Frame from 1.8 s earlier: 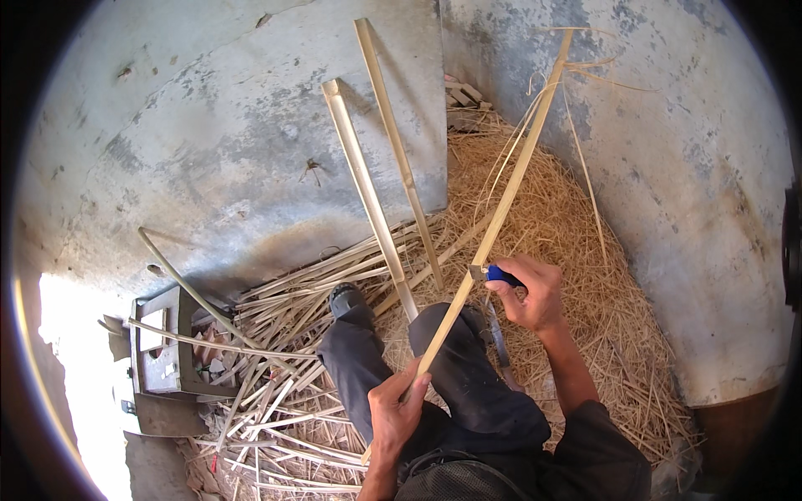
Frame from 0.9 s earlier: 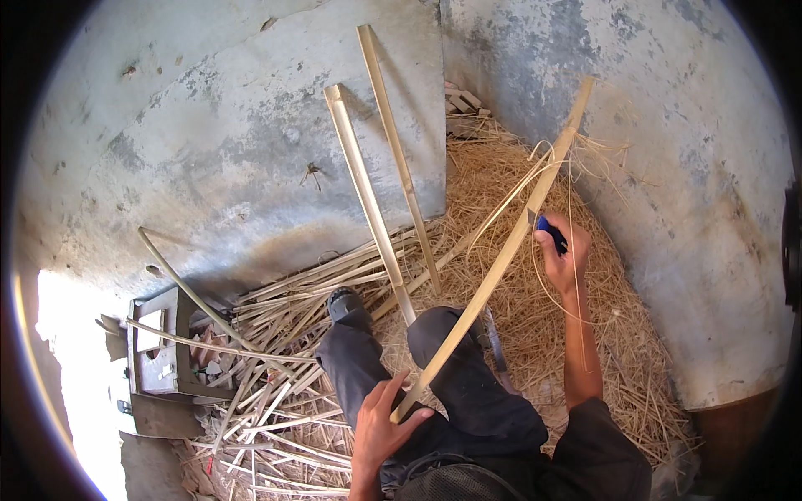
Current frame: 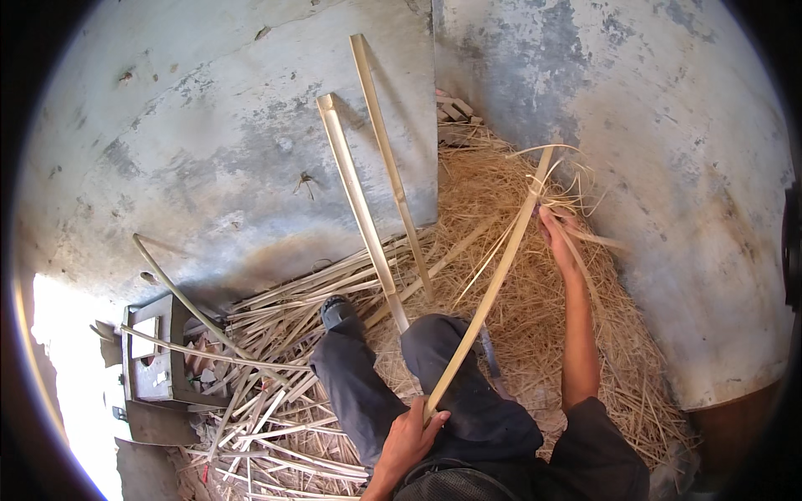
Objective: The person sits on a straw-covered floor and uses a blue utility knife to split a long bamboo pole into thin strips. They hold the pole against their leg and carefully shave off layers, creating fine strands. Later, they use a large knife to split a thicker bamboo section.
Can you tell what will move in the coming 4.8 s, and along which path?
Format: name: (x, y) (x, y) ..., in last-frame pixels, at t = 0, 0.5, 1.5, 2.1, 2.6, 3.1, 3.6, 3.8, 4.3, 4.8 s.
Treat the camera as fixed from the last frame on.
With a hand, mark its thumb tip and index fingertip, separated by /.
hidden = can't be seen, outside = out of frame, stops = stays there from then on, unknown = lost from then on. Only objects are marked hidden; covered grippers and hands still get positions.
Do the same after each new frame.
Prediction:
long split bamboo strip: (489, 298) (461, 290) (458, 262) (468, 277) (468, 302) (461, 297) (461, 268) stops
blue utility knife: (540, 215) (539, 227) (455, 334) (513, 251) (547, 198) (543, 206) (462, 342) (477, 327) (456, 342) (453, 347)
left hand: (445, 411)/(431, 407) (416, 379)/(418, 379) (434, 351)/(417, 342) (435, 377)/(421, 372) (430, 399)/(418, 396) (414, 366)/(427, 383) (420, 349)/(430, 372) (439, 358)/(434, 367) (448, 361)/(446, 354) (439, 348)/(433, 372)
right hand: (542, 207)/(536, 211) (528, 223)/(529, 221) (443, 344)/(451, 326) (500, 251)/(504, 243) (533, 189)/(534, 183) (535, 202)/(543, 197) (454, 348)/(461, 329) (462, 333)/(470, 317) (447, 352)/(453, 334) (447, 354)/(451, 335)

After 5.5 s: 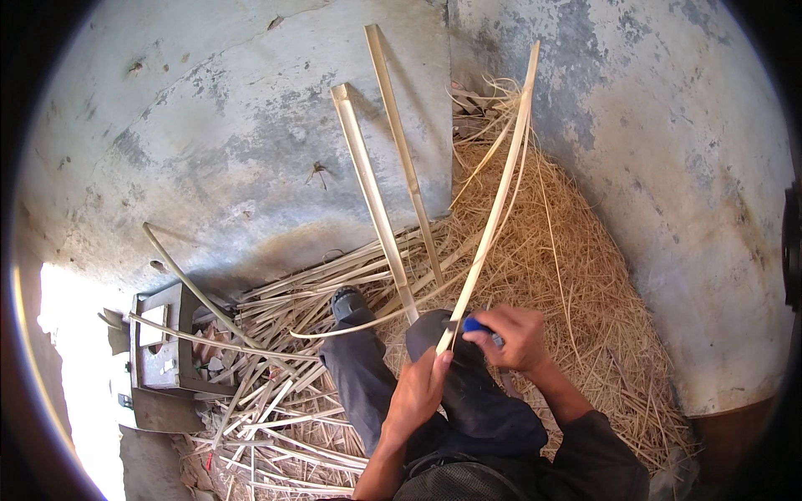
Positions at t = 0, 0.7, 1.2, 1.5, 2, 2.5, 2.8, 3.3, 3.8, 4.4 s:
long split bamboo strip: (475, 269) (483, 298) (485, 290) (497, 285) (510, 276) (505, 244) (483, 242) (475, 244) (499, 265) (502, 253)
blue utility knife: (476, 326) (540, 224) (547, 206) (561, 203) (591, 183) (523, 284) (512, 319) (476, 328) (537, 246) (516, 273)
left hand: (448, 355)/(441, 367) (432, 403)/(426, 413) (432, 409)/(420, 398) (423, 437)/(409, 419) (404, 422)/(399, 417) (435, 371)/(425, 372) (437, 366)/(430, 367) (438, 364)/(433, 363) (442, 389)/(435, 395) (435, 385)/(414, 379)
right hand: (466, 335)/(476, 318) (526, 223)/(528, 219) (544, 189)/(534, 202) (566, 176)/(553, 182) (602, 155)/(587, 160) (513, 284)/(507, 277) (493, 328)/(500, 308) (463, 339)/(471, 318) (521, 248)/(525, 240) (487, 280)/(484, 256)

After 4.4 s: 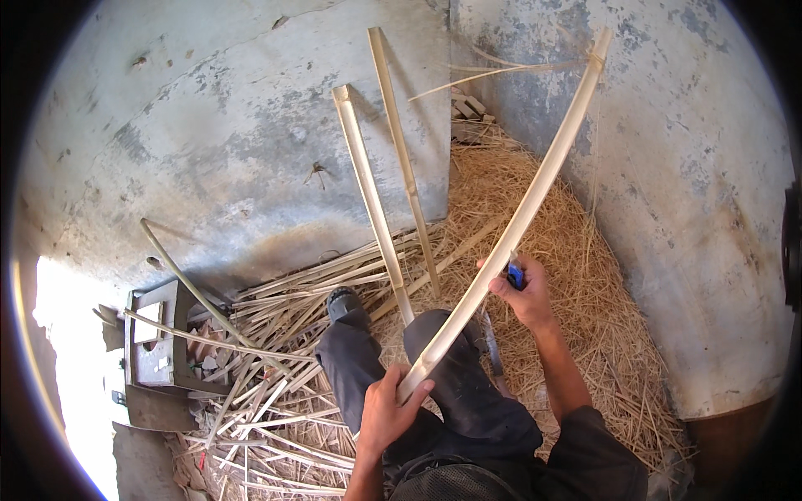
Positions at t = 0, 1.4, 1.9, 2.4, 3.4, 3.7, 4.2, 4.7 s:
long split bamboo strip: (500, 254) (484, 257) (484, 275) (485, 274) (476, 313) (467, 316) (380, 275) (384, 281)
blue utility knife: (514, 274) (485, 308) (519, 261) (510, 271) (541, 218) (533, 223) (514, 278) (517, 329)
left hand: (432, 384)/(411, 378) (447, 345)/(439, 362) (440, 371)/(430, 383) (441, 359)/(445, 358) (441, 375)/(434, 380) (434, 375)/(430, 378) (371, 324)/(358, 328) (368, 331)/(349, 329)
right hand: (485, 280)/(482, 257) (473, 318)/(482, 300) (499, 270)/(506, 261) (497, 276)/(505, 263) (525, 222)/(531, 215) (522, 220)/(521, 221) (505, 286)/(509, 281) (526, 360)/(536, 358)

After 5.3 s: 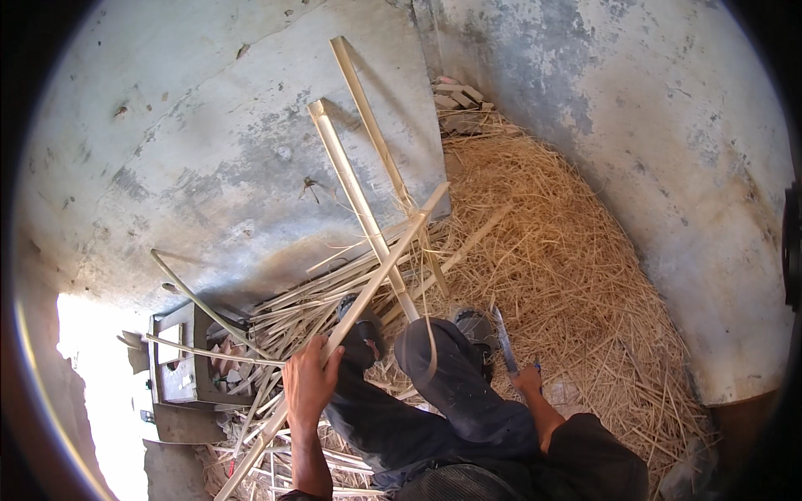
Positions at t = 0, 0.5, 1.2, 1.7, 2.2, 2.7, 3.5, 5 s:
long split bamboo strip: (348, 319) (321, 318) (298, 266) (375, 202) (392, 218) (419, 216) (442, 177) (403, 183)
large long-bladed knife: (508, 347) (508, 355) (597, 361) (686, 361) (475, 295) (473, 315) (474, 319) (472, 312)
left hand: (339, 350)/(324, 343) (320, 338)/(304, 330) (374, 274)/(369, 271) (419, 257)/(416, 263) (435, 265)/(431, 270) (447, 272)/(456, 268) (459, 160)/(461, 194) (417, 159)/(414, 201)
right hand: (511, 375)/(527, 368) (510, 383)/(521, 374) (609, 358)/(610, 370) (650, 333)/(634, 338) (469, 336)/(471, 339) (467, 343)/(466, 349) (464, 348)/(463, 353) (469, 348)/(471, 354)

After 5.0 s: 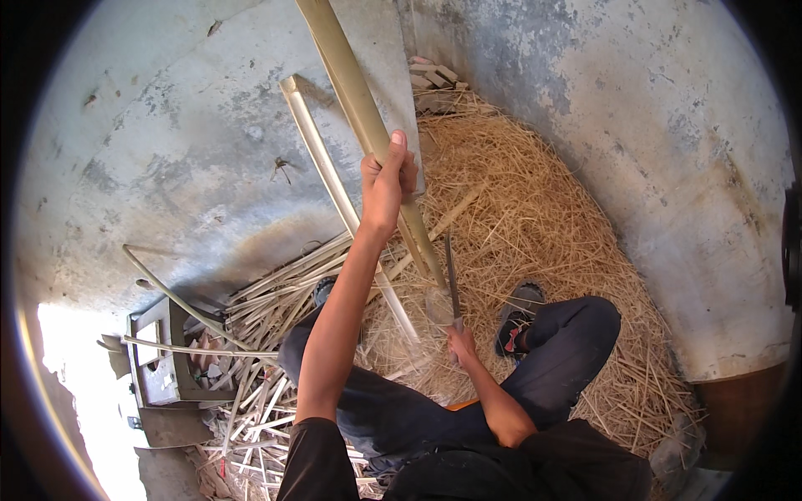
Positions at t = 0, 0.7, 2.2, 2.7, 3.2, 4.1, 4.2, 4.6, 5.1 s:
long split bamboo strip: (382, 157) (378, 160) (374, 158) (373, 159) (378, 155) (362, 163) (358, 158) (371, 151) (383, 157)
large long-bladed knife: (454, 291) (458, 272) (455, 281) (456, 292) (455, 302) (476, 266) (476, 263) (465, 269) (441, 293)
left hand: (397, 131)/(394, 176) (392, 135)/(388, 175) (379, 128)/(383, 167) (379, 133)/(381, 171) (384, 134)/(389, 173) (392, 158)/(402, 133) (384, 157)/(399, 128) (343, 70)/(381, 63) (334, 40)/(361, 84)
right hand: (449, 328)/(452, 335) (448, 319)/(451, 324) (450, 323)/(451, 328) (449, 328)/(453, 333) (446, 335)/(449, 340) (472, 302)/(461, 315) (471, 303)/(462, 315) (454, 312)/(453, 317) (438, 330)/(439, 334)

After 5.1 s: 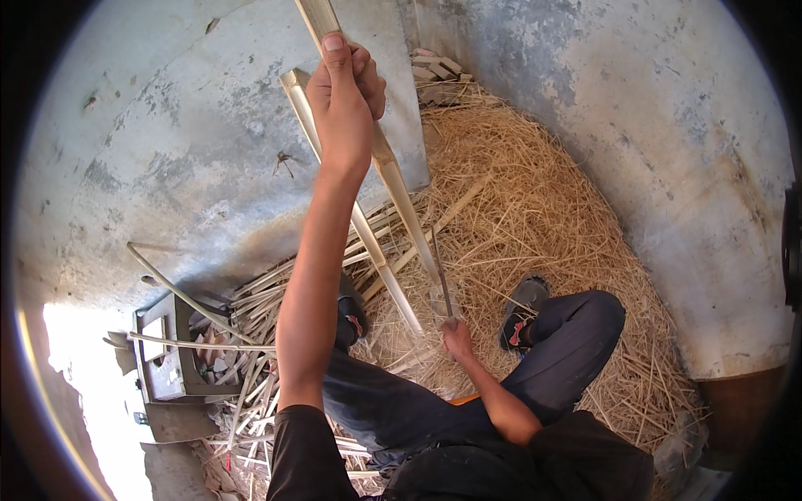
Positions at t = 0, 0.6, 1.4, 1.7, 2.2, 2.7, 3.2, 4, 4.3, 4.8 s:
long split bamboo strip: (380, 150) (375, 153) (359, 165) (344, 168) (316, 189) (305, 199) (304, 202) (299, 213) (298, 214) (333, 193)
large long-bladed knife: (445, 286) (448, 293) (448, 266) (450, 303) (449, 291) (446, 296) (451, 299) (450, 260) (447, 285) (456, 283)
left hand: (327, 34)/(356, 77) (316, 43)/(350, 88) (289, 60)/(328, 97) (269, 72)/(310, 107) (220, 110)/(261, 137) (205, 126)/(246, 151) (194, 142)/(243, 166) (186, 159)/(236, 181) (189, 159)/(238, 184) (227, 123)/(279, 156)

